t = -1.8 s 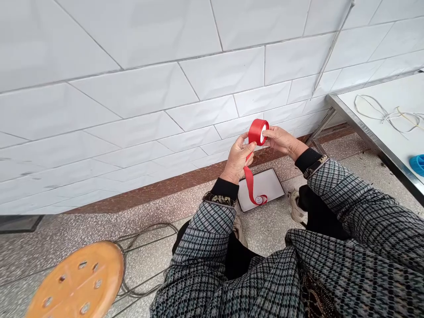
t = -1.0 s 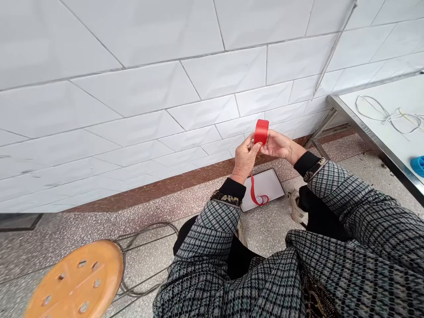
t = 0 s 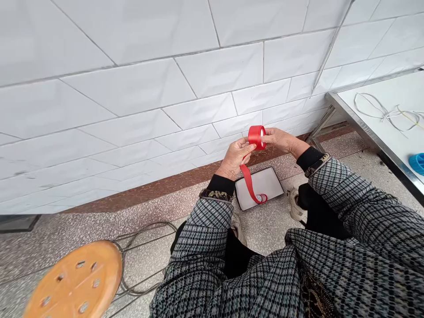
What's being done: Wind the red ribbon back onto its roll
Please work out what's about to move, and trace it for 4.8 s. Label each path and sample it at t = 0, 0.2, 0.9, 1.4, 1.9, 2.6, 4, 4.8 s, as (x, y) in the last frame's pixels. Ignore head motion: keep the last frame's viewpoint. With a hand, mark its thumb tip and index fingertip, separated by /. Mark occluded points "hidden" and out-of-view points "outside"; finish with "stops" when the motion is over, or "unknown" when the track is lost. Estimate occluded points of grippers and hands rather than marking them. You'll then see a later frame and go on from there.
red ribbon roll: (257, 137) (259, 131) (260, 131) (263, 129) (260, 132) (261, 130) (263, 130) (261, 134)
left hand: (260, 145)/(256, 142) (258, 136)/(253, 138) (261, 142)/(257, 133) (262, 142)/(257, 144) (253, 135)/(250, 138) (261, 141)/(256, 135) (262, 139)/(259, 149) (261, 146)/(259, 136)
right hand: (256, 141)/(254, 139) (260, 135)/(260, 133) (256, 135)/(256, 136) (260, 133)/(262, 130) (260, 135)/(260, 132) (257, 134)/(256, 136) (259, 132)/(259, 135) (257, 134)/(254, 139)

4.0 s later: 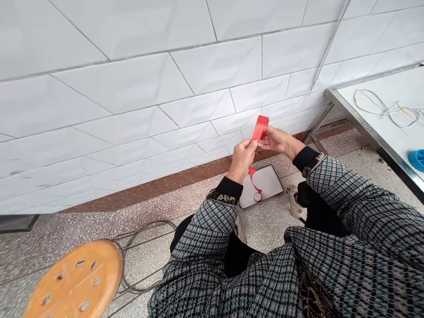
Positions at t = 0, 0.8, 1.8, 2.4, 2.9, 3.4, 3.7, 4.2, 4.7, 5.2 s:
red ribbon roll: (262, 127) (260, 131) (257, 133) (257, 139) (260, 133) (264, 127) (263, 128) (263, 133) (259, 135) (264, 121)
left hand: (261, 136)/(258, 147) (260, 144)/(257, 133) (259, 146)/(255, 137) (260, 148)/(254, 140) (255, 139)/(251, 140) (264, 138)/(261, 149) (262, 141)/(256, 147) (262, 149)/(260, 134) (262, 149)/(256, 137) (257, 134)/(252, 139)
right hand: (258, 130)/(258, 132) (256, 132)/(253, 137) (251, 133)/(251, 138) (251, 142)/(253, 138) (259, 135)/(258, 134) (257, 125)/(258, 132) (254, 126)/(258, 136) (255, 130)/(257, 140) (252, 139)/(254, 136) (259, 122)/(261, 126)

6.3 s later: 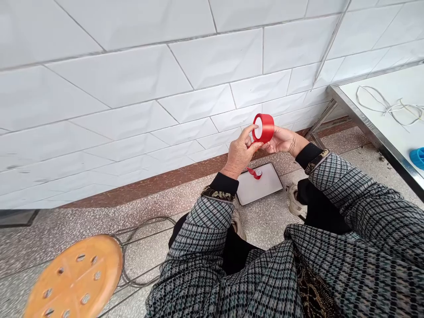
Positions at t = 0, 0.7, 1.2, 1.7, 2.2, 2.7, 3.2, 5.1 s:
red ribbon roll: (263, 128) (259, 131) (262, 120) (262, 121) (260, 130) (263, 122) (263, 122) (262, 129)
left hand: (258, 145)/(258, 130) (260, 146)/(256, 135) (260, 133)/(253, 137) (266, 137)/(259, 144) (254, 133)/(250, 139) (262, 135)/(256, 142) (262, 139)/(257, 137) (263, 146)/(260, 134)
right hand: (255, 129)/(255, 136) (252, 137)/(252, 134) (259, 125)/(261, 127) (262, 127)/(262, 128) (263, 132)/(264, 129) (258, 121)/(260, 127) (255, 121)/(257, 131) (254, 135)/(253, 138)

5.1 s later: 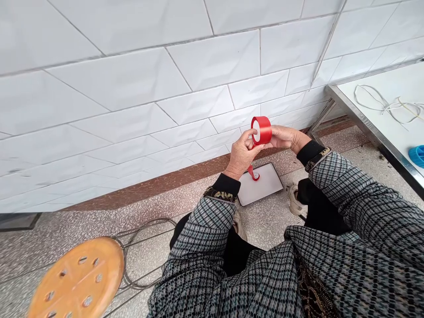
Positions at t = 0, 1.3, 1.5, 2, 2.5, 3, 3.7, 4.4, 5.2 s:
red ribbon roll: (261, 130) (262, 125) (260, 128) (255, 149) (258, 133) (263, 124) (261, 128) (261, 130) (264, 126)
left hand: (262, 147)/(259, 135) (270, 144)/(268, 149) (269, 140)/(265, 146) (233, 121)/(234, 131) (248, 129)/(248, 141) (264, 139)/(262, 148) (259, 144)/(259, 132) (264, 139)/(257, 133) (261, 141)/(257, 138)
right hand: (252, 135)/(252, 139) (253, 119)/(259, 130) unknown

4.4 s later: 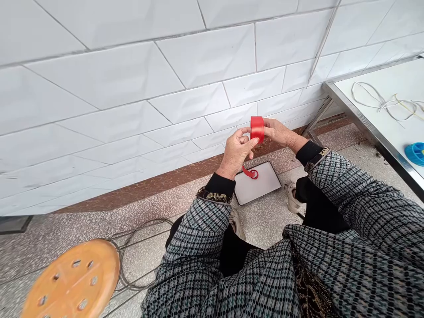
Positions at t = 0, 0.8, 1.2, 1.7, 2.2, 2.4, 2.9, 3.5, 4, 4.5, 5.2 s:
red ribbon roll: (257, 129) (261, 125) (261, 127) (258, 129) (258, 133) (256, 126) (260, 122) (260, 128) (255, 130) (260, 121) (259, 121)
left hand: (260, 138)/(254, 132) (257, 140)/(254, 136) (257, 144)/(257, 129) (261, 145)/(256, 132) (262, 142)/(256, 133) (258, 131)/(252, 130) (257, 137)/(252, 137) (261, 143)/(255, 132) (259, 140)/(253, 133) (253, 126)/(248, 130) (259, 137)/(253, 140)
right hand: (251, 130)/(253, 128) (254, 119)/(252, 131) (253, 125)/(251, 134) (250, 128)/(251, 138) (249, 135)/(251, 133) (252, 126)/(253, 129) (253, 122)/(254, 128) (250, 129)/(253, 137) (247, 134)/(252, 136) (258, 125)/(260, 124) (248, 117)/(254, 132)

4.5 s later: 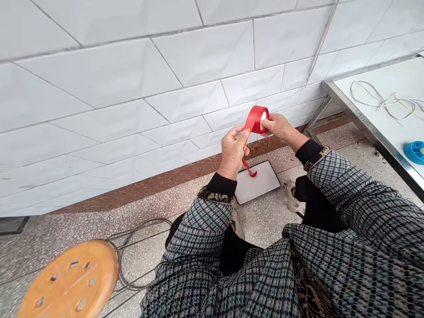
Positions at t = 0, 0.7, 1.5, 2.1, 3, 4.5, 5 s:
red ribbon roll: (259, 119) (258, 120) (254, 126) (255, 123) (258, 121) (258, 126) (258, 127)
left hand: (252, 125)/(247, 128) (258, 135)/(252, 139) (258, 138)/(251, 131) (260, 134)/(250, 126) (263, 135)/(260, 146) (259, 144)/(257, 130) (260, 144)/(257, 132)
right hand: (257, 124)/(259, 122) (247, 116)/(253, 130) (246, 130)/(254, 135) (247, 123)/(248, 130) (253, 119)/(254, 126) (250, 128)/(251, 136) (251, 129)/(253, 135)

